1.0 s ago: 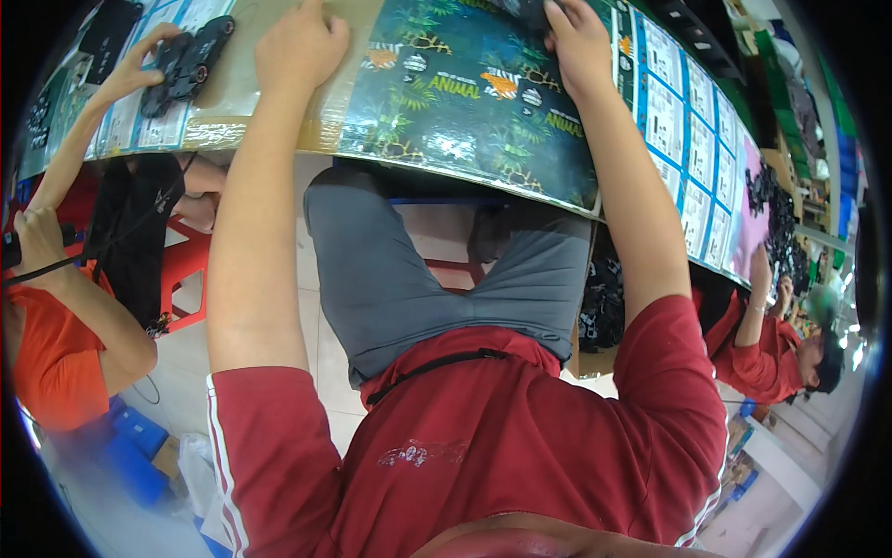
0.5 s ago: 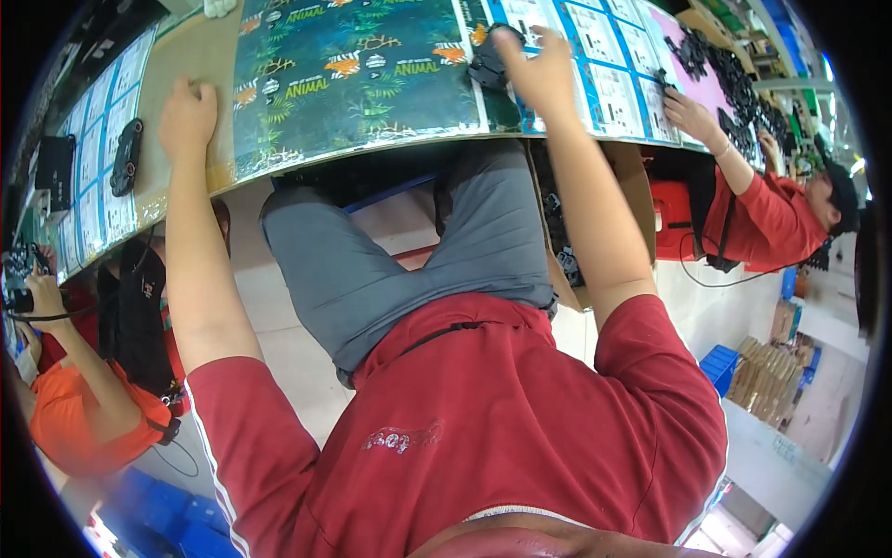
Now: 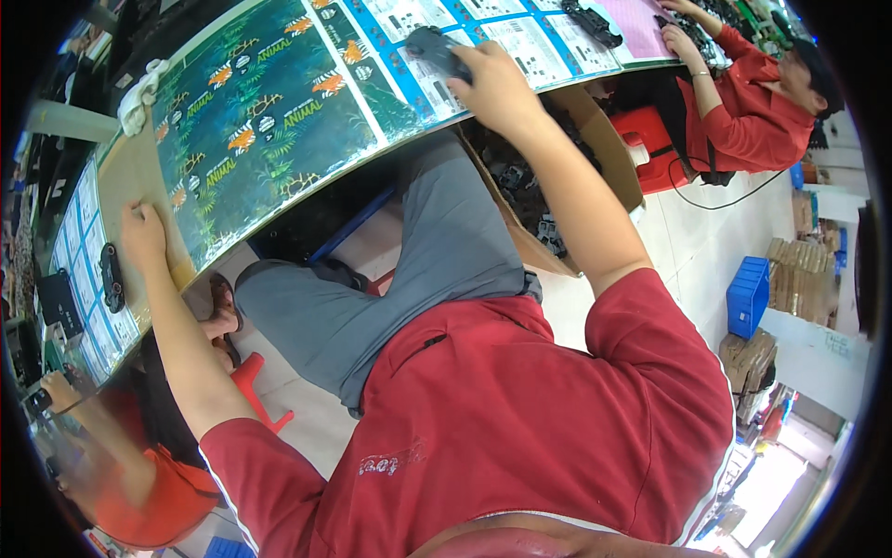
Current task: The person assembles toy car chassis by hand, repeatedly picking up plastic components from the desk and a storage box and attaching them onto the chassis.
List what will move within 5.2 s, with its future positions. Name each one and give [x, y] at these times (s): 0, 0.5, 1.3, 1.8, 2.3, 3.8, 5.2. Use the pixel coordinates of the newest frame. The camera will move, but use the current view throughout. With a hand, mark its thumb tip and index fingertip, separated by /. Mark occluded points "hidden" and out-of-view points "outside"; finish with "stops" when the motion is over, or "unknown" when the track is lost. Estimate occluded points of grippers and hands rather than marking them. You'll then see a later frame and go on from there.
black toy car chassis: [440, 54] [591, 19] hidden hidden hidden hidden hidden
black toy car chassis: [592, 24] [592, 23] [592, 22] [408, 162] [318, 281] [329, 281] [332, 281]
left hand: [145, 204]/[137, 202] [141, 211]/[132, 208] [141, 209]/[133, 209] [369, 239]/[362, 198] [334, 301]/[338, 239] [347, 306]/[343, 240] [340, 284]/[344, 252]
right hand: [456, 79]/[463, 50] [608, 31]/[619, 16] [596, 37]/[607, 20] [449, 197]/[441, 146] [376, 305]/[345, 260] [390, 305]/[359, 262] [371, 290]/[354, 260]

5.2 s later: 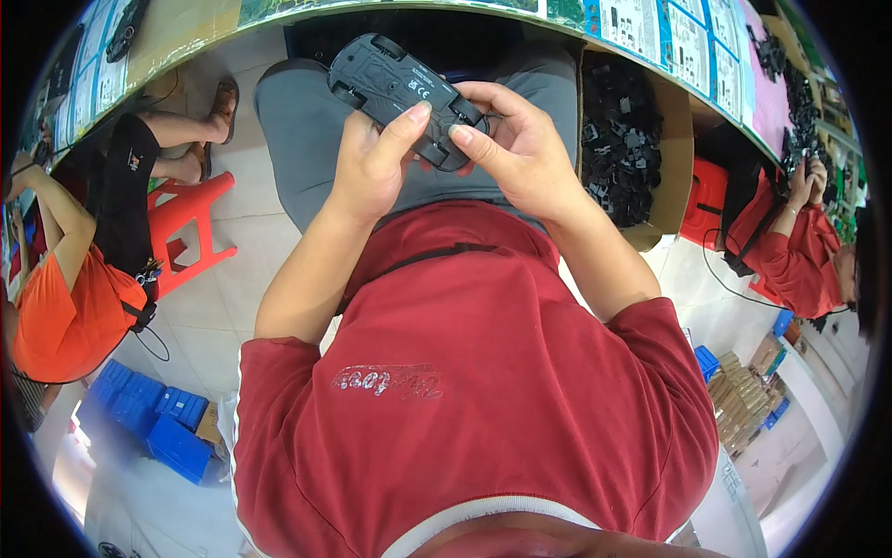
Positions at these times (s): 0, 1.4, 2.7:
black toy car chassis: [406, 102] [283, 78] [130, 26]
left hand: [421, 108]/[435, 82] [300, 81]/[300, 60] [126, 77]/[111, 94]
right hand: [456, 132]/[447, 94] outside outside

